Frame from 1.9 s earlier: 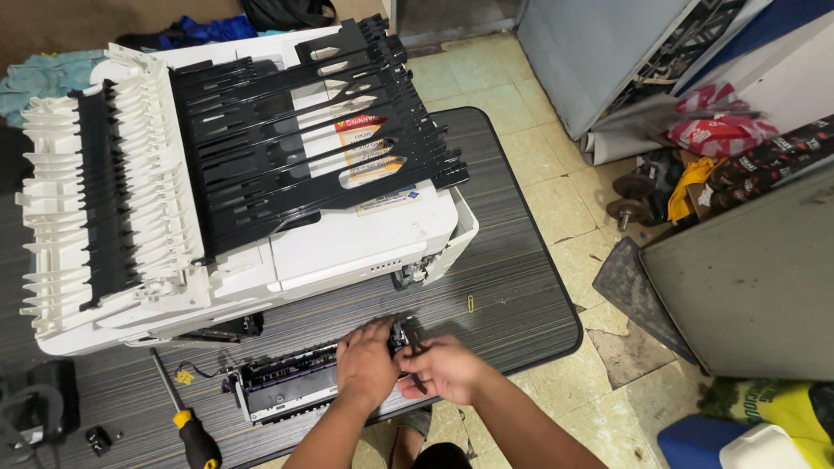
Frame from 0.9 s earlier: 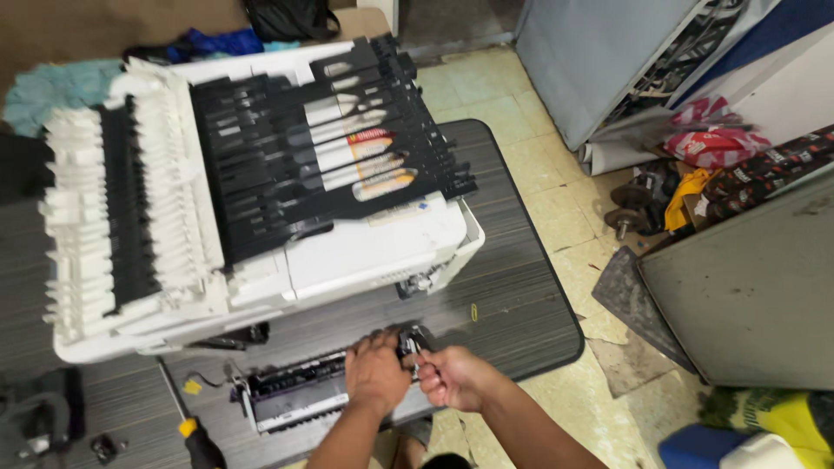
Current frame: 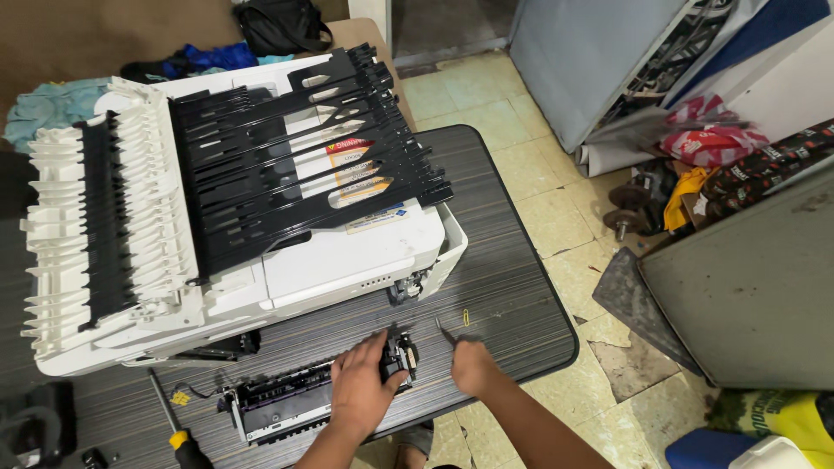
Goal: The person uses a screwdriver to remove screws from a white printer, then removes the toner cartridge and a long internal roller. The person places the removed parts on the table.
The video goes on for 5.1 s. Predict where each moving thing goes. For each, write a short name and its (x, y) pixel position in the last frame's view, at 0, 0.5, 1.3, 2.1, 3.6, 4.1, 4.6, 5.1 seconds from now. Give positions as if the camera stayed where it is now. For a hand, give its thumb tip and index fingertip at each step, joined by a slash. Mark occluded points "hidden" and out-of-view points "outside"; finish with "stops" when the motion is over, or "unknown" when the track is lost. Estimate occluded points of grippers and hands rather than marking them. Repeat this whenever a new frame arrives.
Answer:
black-handled pliers: (447, 335) (460, 347) (444, 349) (444, 349) (437, 354) (448, 350) (224, 424) (61, 467)
long black fuser roller assembly: (318, 388) (316, 393) (314, 393) (313, 393) (283, 408) (289, 407) (229, 431) (264, 426)
small silver metal lever: (405, 358) (405, 358) (402, 357) (444, 326) (421, 337) stops
left hand: (405, 376)/(383, 328) (390, 391)/(376, 336) (372, 386)/(365, 347) (371, 387)/(365, 349) (228, 427)/(214, 411) (215, 416)/(211, 407) (222, 444)/(219, 413) (215, 422)/(205, 405)
right hand: (457, 360)/(459, 362) (467, 357)/(466, 350) (405, 366)/(406, 356) (444, 327)/(449, 322) (442, 355)/(454, 350) (451, 368)/(467, 360) (291, 405)/(292, 396) (192, 396)/(162, 395)

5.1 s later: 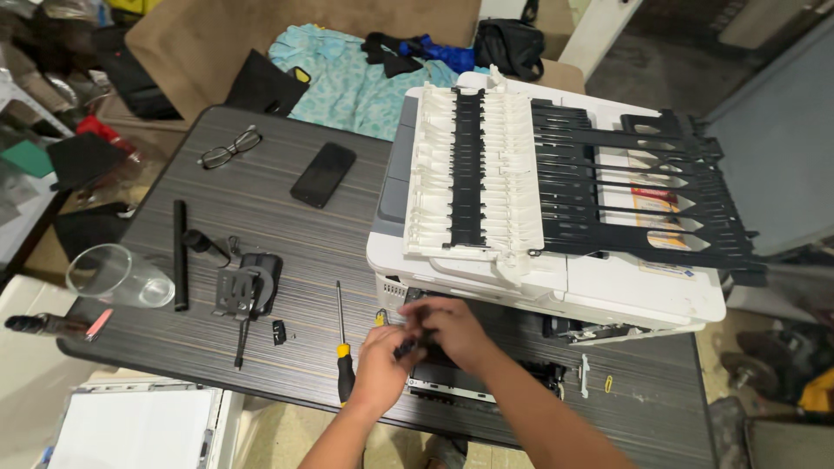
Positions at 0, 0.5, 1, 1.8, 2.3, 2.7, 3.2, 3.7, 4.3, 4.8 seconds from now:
black-handled pliers: (410, 339) (419, 319) (420, 316) (400, 312) (400, 313) (391, 303) (455, 348) (478, 357) (638, 380) (620, 371)
left hand: (422, 354)/(417, 336) (411, 358)/(406, 344) (412, 355)/(404, 343) (401, 358)/(404, 352) (411, 356)/(405, 349) (415, 356)/(404, 338) (374, 348)/(367, 329) (371, 339)/(365, 338) (587, 383)/(592, 357) (485, 375)/(488, 349)
right hand: (428, 326)/(405, 313) (429, 325)/(394, 294) (429, 326)/(389, 300) (399, 316)/(393, 316) (399, 319)/(391, 320) (392, 316)/(379, 308) (449, 364)/(452, 348) (463, 369)/(464, 361) (608, 373)/(599, 371) (594, 372)/(601, 379)

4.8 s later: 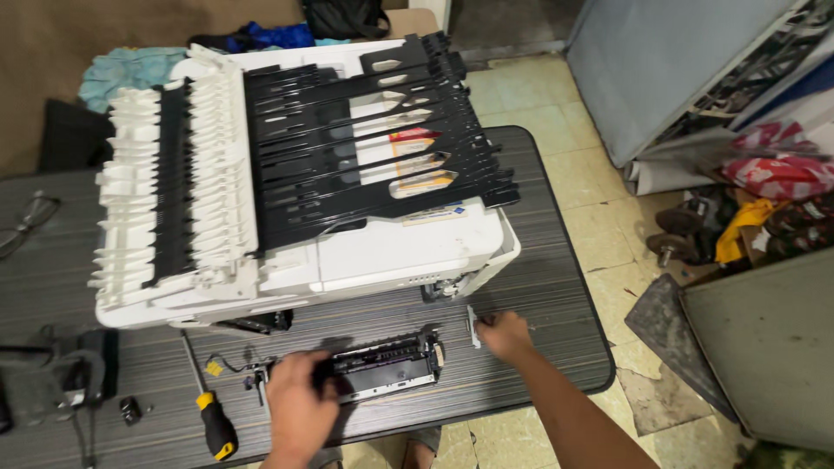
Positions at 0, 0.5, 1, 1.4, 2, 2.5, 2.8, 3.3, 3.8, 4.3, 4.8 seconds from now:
yellow and black screwdriver: (206, 400) (206, 400) (206, 400) (206, 400) (206, 400) (206, 400) (206, 400) (201, 406) (223, 402) (331, 431) (467, 411)
black-handled pliers: (487, 320) (469, 341) (356, 433) (369, 428) (494, 377) (506, 371) (519, 328) (513, 323) (510, 338) stops
long black fuser roller assembly: (358, 370) (352, 379) (345, 381) (345, 381) (345, 381) (345, 381) (345, 381) (345, 381) (345, 381) (345, 381) (342, 373)
small silver metal lever: (257, 395) (259, 396) (235, 439) (334, 427) (486, 330) (477, 333) stops
left hand: (325, 386)/(320, 358) (261, 409)/(244, 402) (252, 433)/(249, 428) (313, 446)/(329, 429) (408, 407)/(418, 389) (398, 397)/(404, 379) (324, 400)/(324, 390) (218, 431)/(190, 432) (219, 423)/(218, 422) outside/(336, 460) (403, 407)/(437, 381)
right hand: (474, 326)/(486, 330) (454, 345)/(455, 340) (340, 440)/(342, 435) (346, 437)/(352, 429) (496, 340)/(493, 348) (502, 344)/(500, 349) (514, 335)/(526, 322) (509, 330)/(530, 306) (415, 357)/(422, 339) outside/(323, 456) (474, 449)/(490, 418)

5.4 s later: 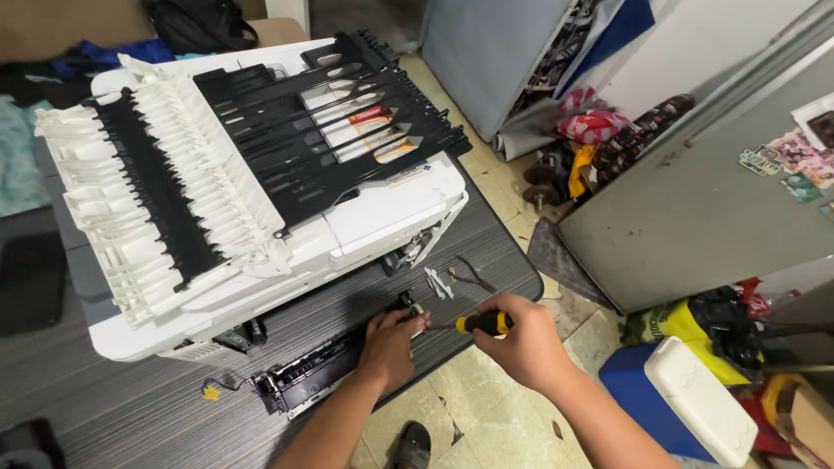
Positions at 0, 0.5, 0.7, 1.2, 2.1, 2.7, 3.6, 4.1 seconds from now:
yellow and black screwdriver: (464, 324) (451, 323) (447, 324) (446, 329) (450, 323) (459, 324) (458, 326) (446, 325)
left hand: (399, 352)/(426, 322) (401, 355)/(425, 320) (399, 356)/(425, 318) (390, 358)/(420, 309) (391, 359)/(405, 308) (397, 364)/(405, 315) (391, 357)/(406, 318) (414, 346)/(425, 313)
right hand: (478, 336)/(482, 310) (474, 336)/(475, 316) (475, 344)/(466, 320) (462, 345)/(481, 338) (488, 330)/(463, 328) (485, 339)/(485, 337) (471, 335)/(490, 338) (481, 340)/(465, 333)

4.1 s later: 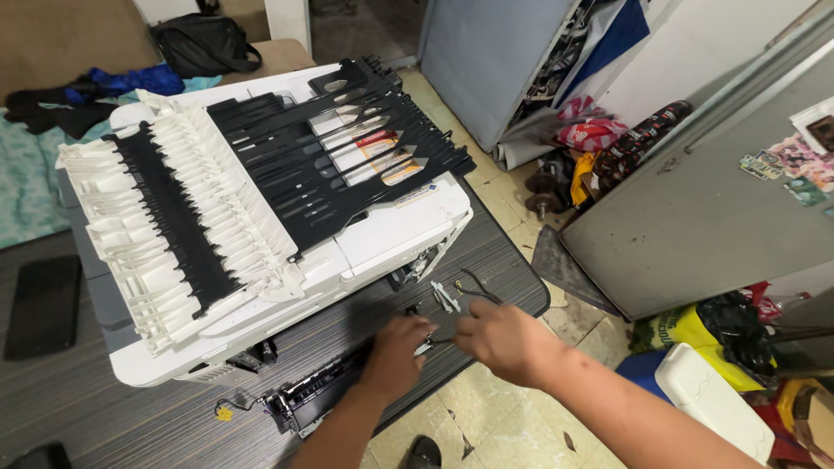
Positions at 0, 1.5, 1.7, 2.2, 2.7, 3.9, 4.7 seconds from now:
yellow and black screwdriver: (456, 340) (476, 345) (475, 346) (475, 347) (476, 345) (501, 331) (472, 326)
long black fuser roller assembly: (341, 379) (354, 371) (354, 371) (354, 371) (354, 371) (313, 389) (409, 365)
left hand: (423, 359)/(433, 326) (457, 341)/(470, 340) (457, 341)/(472, 341) (456, 344)/(471, 343) (455, 343)/(470, 342) (474, 346)/(474, 334) (460, 343)/(472, 323)
right hand: (490, 353)/(474, 346) (492, 352)/(507, 338) (496, 350)/(507, 339) (496, 351)/(507, 343) (492, 350)/(506, 342) (481, 337)/(498, 300) (475, 347)/(480, 310)

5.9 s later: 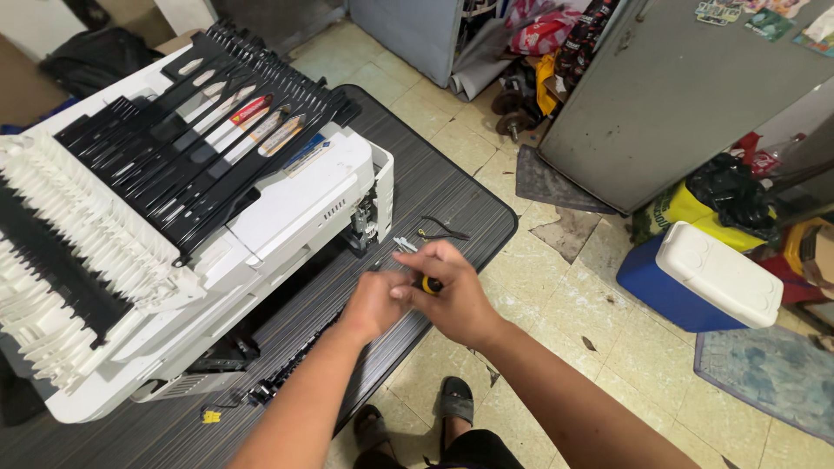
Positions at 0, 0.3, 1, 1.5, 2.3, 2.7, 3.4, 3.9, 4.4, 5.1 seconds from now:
yellow and black screwdriver: (427, 283) (414, 270) (407, 272) (408, 270) (370, 300) (352, 306) (310, 391) (207, 435) outside outside
left hand: (404, 294)/(410, 286) (402, 290)/(403, 283) (401, 295)/(399, 291) (401, 293)/(398, 281) (401, 300)/(385, 298) (388, 293)/(373, 298) (346, 365)/(329, 376) (266, 433)/(254, 422) (259, 445)/(264, 428) (255, 445)/(262, 427)
right hand: (395, 297)/(394, 252) (398, 291)/(406, 243) (401, 292)/(404, 251) (400, 295)/(397, 251) (400, 311)/(406, 301) (414, 286)/(412, 281) (426, 274)/(422, 261) outside/(181, 408) outside/(178, 452) outside/(188, 441)

